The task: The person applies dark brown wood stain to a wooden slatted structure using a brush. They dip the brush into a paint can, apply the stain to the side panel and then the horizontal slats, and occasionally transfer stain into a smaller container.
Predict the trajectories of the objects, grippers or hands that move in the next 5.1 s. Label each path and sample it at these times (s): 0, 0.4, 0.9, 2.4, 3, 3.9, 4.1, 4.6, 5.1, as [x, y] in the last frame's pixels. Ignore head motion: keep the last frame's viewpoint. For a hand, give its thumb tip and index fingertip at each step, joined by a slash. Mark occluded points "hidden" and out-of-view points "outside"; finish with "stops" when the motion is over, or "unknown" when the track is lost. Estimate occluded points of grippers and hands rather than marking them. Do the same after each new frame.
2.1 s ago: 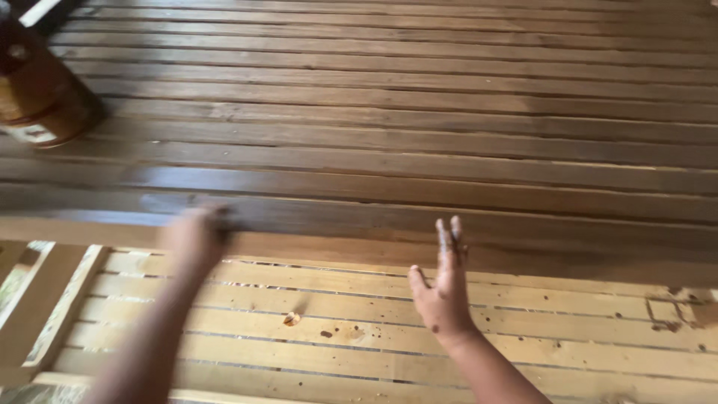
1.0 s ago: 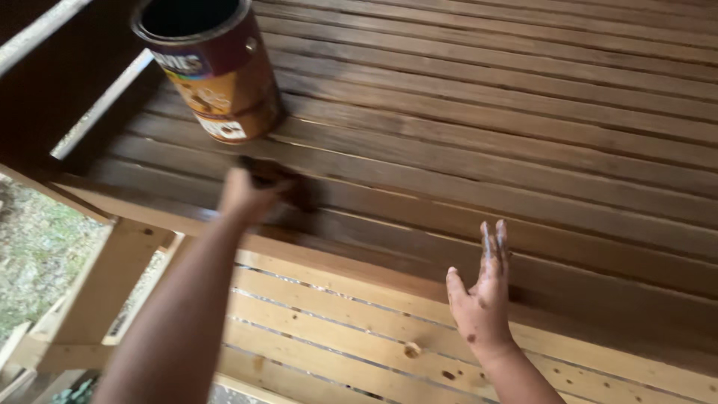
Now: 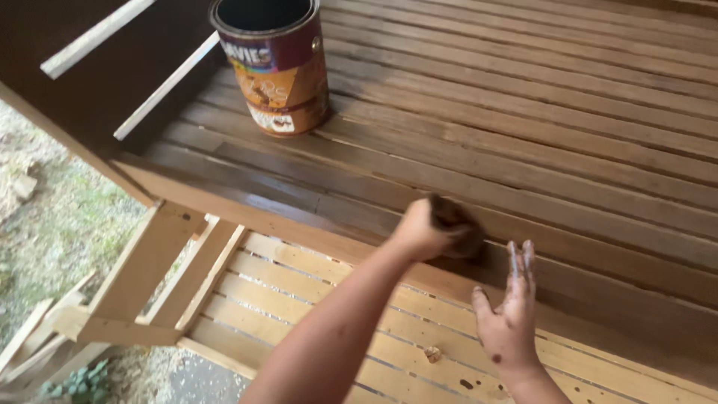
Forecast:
paintbrush with orange and black handle: [451, 222] [264, 179] [324, 197] [160, 143] [317, 192] [227, 155] [177, 135] [235, 154] [197, 152]
left hand: [466, 230]/[462, 217] [271, 187]/[276, 182] [330, 202]/[332, 197] [177, 159]/[180, 142] [313, 212]/[317, 200] [232, 170]/[243, 162] [181, 154]/[185, 146] [233, 176]/[238, 165] [196, 171]/[216, 158]
right hand: [475, 288]/[510, 244] [423, 265]/[457, 223] [403, 257]/[438, 219] [406, 232]/[434, 192] [443, 253]/[483, 216] [413, 237]/[450, 199] [389, 229]/[422, 190] [363, 225]/[390, 184] [380, 241]/[411, 201]

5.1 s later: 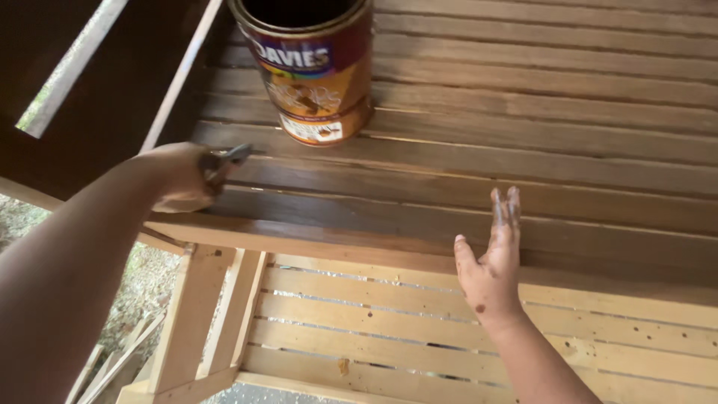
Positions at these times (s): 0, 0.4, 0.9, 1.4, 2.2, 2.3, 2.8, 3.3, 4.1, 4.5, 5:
paintbrush with orange and black handle: [211, 174] [356, 197] [603, 203] [443, 196] [398, 215] [342, 210] [415, 227] [136, 206] [131, 216] [117, 234] [213, 231]
left hand: [216, 198]/[232, 176] [359, 214]/[363, 199] [617, 221]/[615, 205] [455, 214]/[459, 201] [403, 240]/[414, 227] [352, 239]/[362, 228] [418, 240]/[426, 232] [199, 227]/[198, 221] [171, 240]/[164, 236] [139, 257]/[135, 251] [201, 235]/[198, 241]
right hand: [460, 239]/[495, 191] [519, 259]/[562, 212] [618, 275]/[682, 230] [558, 264]/[602, 216] [505, 181]/[498, 160] [500, 183]/[493, 161] [486, 177]/[483, 151] [459, 175]/[452, 148] [464, 186]/[459, 157] [436, 198]/[429, 168] [443, 199]/[436, 168]

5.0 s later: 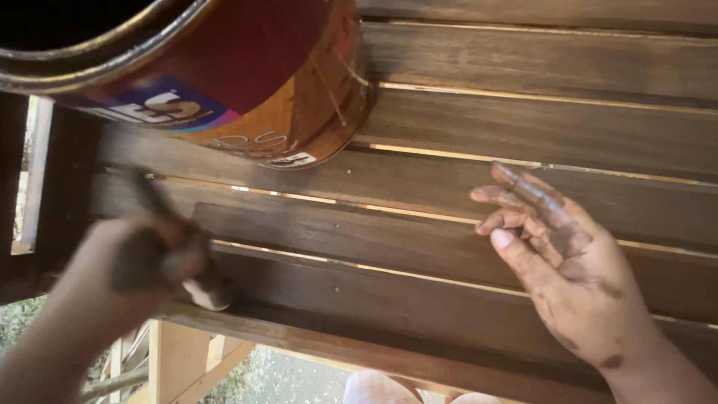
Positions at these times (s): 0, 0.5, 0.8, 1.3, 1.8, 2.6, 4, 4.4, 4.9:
paintbrush with orange and black handle: [185, 247] [242, 242] [515, 270] outside outside [511, 288] [660, 305] outside outside
left hand: [168, 257]/[168, 263] [270, 249]/[247, 260] [536, 293]/[498, 286] outside outside [531, 330]/[523, 323] [717, 334]/[659, 318] outside outside
right hand: [505, 241]/[500, 177] [656, 244]/[679, 177] outside outside outside outside outside outside outside

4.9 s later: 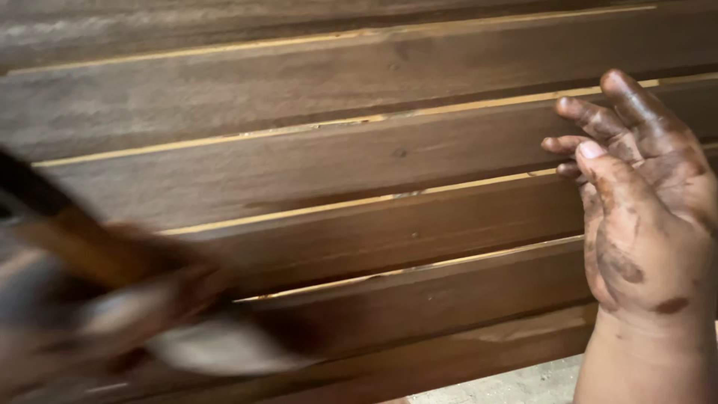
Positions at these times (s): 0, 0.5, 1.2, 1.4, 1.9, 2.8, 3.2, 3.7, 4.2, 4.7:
paintbrush with orange and black handle: [140, 281] [359, 300] outside [535, 223] [67, 241] [705, 136] outside [469, 201] outside [442, 242]
left hand: [300, 278]/[304, 288] [452, 300]/[438, 294] outside/[686, 266] [575, 259]/[544, 260] [128, 264]/[150, 246] outside/[687, 145] outside [517, 220]/[482, 215] outside [469, 259]/[460, 245]
right hand: [592, 157]/[617, 88] [657, 161]/[690, 102] outside outside [694, 333]/outside outside outside outside outside outside

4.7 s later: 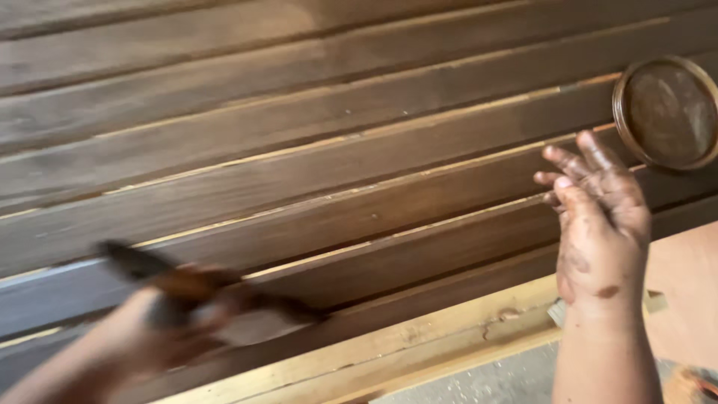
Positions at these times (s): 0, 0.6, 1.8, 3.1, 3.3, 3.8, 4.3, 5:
paintbrush with orange and black handle: [208, 294] outside outside outside outside outside outside outside
left hand: [230, 307]/[243, 295] outside outside outside outside outside outside outside
right hand: [562, 186]/[583, 140] [513, 161]/[527, 113] [310, 166]/[316, 123] [59, 245]/[37, 195] [7, 258]/outside [23, 220]/outside outside outside

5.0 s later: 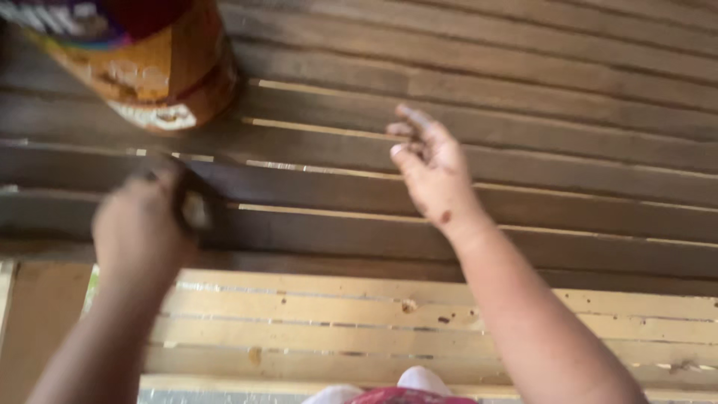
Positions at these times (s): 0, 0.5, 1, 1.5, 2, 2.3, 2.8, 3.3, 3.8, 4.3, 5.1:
paintbrush with orange and black handle: [185, 200] [0, 170] [54, 121] [65, 132] [270, 144] [490, 172] outside [644, 350] [562, 302] [595, 325] outside
Davies wood stain can: [146, 56] [146, 56] outside outside [429, 72] outside outside outside [658, 370] [651, 358] [681, 357]
left hand: [180, 219]/[171, 190] [4, 133]/[6, 125] [38, 84]/[13, 73] [61, 91]/[27, 83] [297, 110]/[246, 86] [538, 146]/[493, 108] outside [669, 353]/[658, 322] [578, 312]/[574, 296] [601, 335]/[614, 330] outside
right hand: [397, 155]/[402, 114] [259, 45]/[278, 53] outside [220, 59]/[222, 38] [436, 162]/[469, 88] [707, 259]/outside outside outside [609, 381]/[618, 376] [591, 366]/[602, 353] outside

